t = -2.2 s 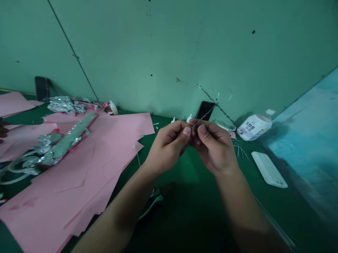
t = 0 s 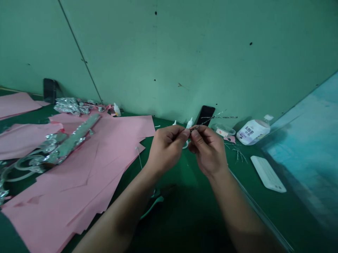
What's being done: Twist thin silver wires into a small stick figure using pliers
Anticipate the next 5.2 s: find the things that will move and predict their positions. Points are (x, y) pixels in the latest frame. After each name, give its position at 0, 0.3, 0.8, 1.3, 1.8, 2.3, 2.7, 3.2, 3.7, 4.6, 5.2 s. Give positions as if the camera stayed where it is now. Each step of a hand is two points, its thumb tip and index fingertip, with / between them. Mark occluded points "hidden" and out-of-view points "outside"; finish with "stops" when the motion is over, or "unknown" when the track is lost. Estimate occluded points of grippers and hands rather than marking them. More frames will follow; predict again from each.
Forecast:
twisted silver wire stick figure: (203, 123) (203, 125) (207, 126) (210, 125) (208, 125) (205, 125) (204, 123) (195, 123) (186, 141) (189, 143) (166, 196)
left hand: (189, 130)/(186, 144) (188, 134)/(187, 143) (194, 133)/(189, 149) (196, 136)/(195, 149) (187, 134)/(185, 143) (179, 134)/(180, 138) (183, 134)/(180, 144) (174, 130)/(175, 136) (168, 134)/(170, 141) (168, 142)/(162, 159) (156, 207)/(151, 189)
right hand: (192, 131)/(190, 131) (192, 131)/(192, 134) (194, 135)/(194, 135) (196, 132)/(194, 134) (194, 133)/(191, 134) (193, 130)/(189, 129) (190, 132)/(187, 131) (189, 133)/(185, 139) (187, 145)/(183, 137) (195, 143)/(194, 143) (174, 194)/(173, 203)

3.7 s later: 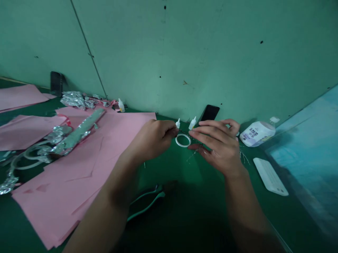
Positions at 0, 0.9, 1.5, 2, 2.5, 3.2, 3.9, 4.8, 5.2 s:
twisted silver wire stick figure: (191, 138) (195, 139) (172, 189) (169, 216) (171, 214) (157, 203) (151, 232) (156, 190) (181, 185)
left hand: (173, 130)/(174, 138) (174, 138)/(167, 153) (162, 199)/(157, 182) (151, 226)/(153, 230) (157, 220)/(157, 216) (124, 213)/(128, 220) outside/(145, 244) (122, 206)/(121, 190) (157, 215)/(155, 194)
right hand: (192, 142)/(189, 134) (201, 140)/(199, 140) (180, 188)/(179, 196) (170, 210)/(174, 213) (170, 216)/(191, 222) (198, 218)/(205, 205) (158, 228)/(150, 237) (165, 196)/(163, 197) (188, 182)/(181, 192)

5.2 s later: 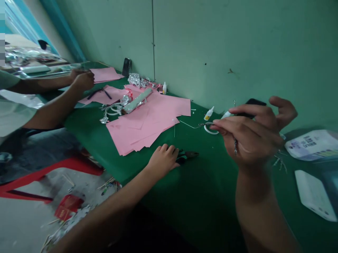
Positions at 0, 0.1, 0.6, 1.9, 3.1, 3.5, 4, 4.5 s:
twisted silver wire stick figure: (210, 124) (212, 124) (207, 126) (206, 133) (191, 141) (187, 140) (183, 139) (184, 137)
green-handled pliers: (181, 156) (181, 155) (171, 172) (133, 159) (165, 161) (163, 162) (158, 159) (155, 157)
left hand: (178, 165)/(179, 153) (175, 161)/(177, 155) (157, 197)/(171, 177) (138, 180)/(139, 166) (157, 180)/(165, 164) (162, 181)/(166, 169) (158, 180)/(160, 172) (157, 182)/(162, 166)
right hand: (215, 126)/(210, 125) (216, 127)/(211, 127) (212, 125)/(209, 129) (208, 131)/(209, 136) (197, 142)/(199, 149) (193, 139)/(195, 150) (188, 137)/(190, 150) (188, 138)/(186, 138)

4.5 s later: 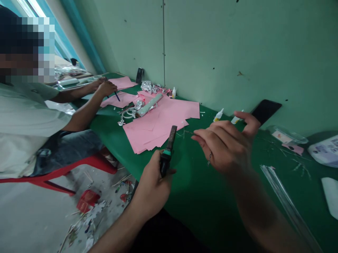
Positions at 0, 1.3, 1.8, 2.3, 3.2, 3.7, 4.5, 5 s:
twisted silver wire stick figure: (193, 134) (192, 134) (190, 134) (214, 141) (244, 149) (250, 150) (236, 155) (216, 138)
green-handled pliers: (166, 154) (172, 161) (171, 160) (173, 158) (187, 138) stops
left hand: (169, 174)/(173, 161) (169, 182)/(178, 163) (164, 182)/(169, 173) (170, 182)/(176, 169) (213, 147)/(215, 145) (215, 156)/(218, 155) (222, 151)/(226, 152) (215, 138)/(215, 139)
right hand: (197, 135)/(195, 136) (198, 139)/(193, 140) (194, 139)/(189, 139) unknown

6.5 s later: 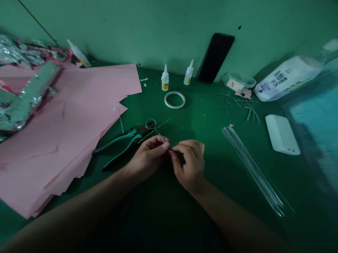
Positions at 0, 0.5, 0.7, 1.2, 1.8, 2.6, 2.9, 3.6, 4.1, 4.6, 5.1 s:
twisted silver wire stick figure: (160, 135) (163, 137) (162, 138) (153, 147) (152, 143) (158, 144) (159, 146) (159, 142) (153, 125) hidden hidden
left hand: (169, 144)/(166, 143) (169, 144)/(170, 145) (173, 143)/(173, 145) (163, 146)/(167, 146) (161, 142)/(163, 148) (170, 147)/(172, 146) (171, 149)/(173, 149) (170, 146)/(171, 144) (171, 131)/(169, 132) unknown
right hand: (173, 149)/(173, 150) (169, 152)/(170, 153) (170, 150)/(172, 151) (171, 156)/(171, 150) (179, 153)/(179, 144) (173, 153)/(174, 151) (175, 151)/(174, 149) (173, 154)/(172, 149) (178, 150)/(177, 150) unknown

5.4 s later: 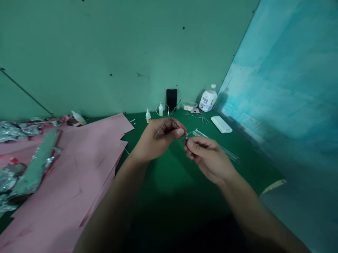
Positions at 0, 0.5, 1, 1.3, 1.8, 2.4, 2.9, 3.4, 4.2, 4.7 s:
twisted silver wire stick figure: (176, 124) (182, 130) (181, 128) (180, 130) (174, 126) (176, 128) (176, 129) (177, 131) (178, 129) (124, 109)
left hand: (185, 130)/(186, 133) (189, 135)/(186, 137) (186, 129)/(182, 132) (184, 129)/(181, 130) (179, 124)/(176, 129) (184, 126)/(181, 131) (180, 130)/(183, 132) (179, 128)/(181, 131) (183, 131)/(185, 132) (137, 111)/(136, 114)
right hand: (186, 142)/(185, 144) (191, 147)/(188, 152) (189, 147)/(189, 152) (189, 151)/(188, 157) (199, 148)/(199, 147) (187, 138)/(184, 140) (185, 143)/(184, 144) (184, 138)/(185, 142) (185, 132)/(189, 140) (155, 155)/(156, 151)

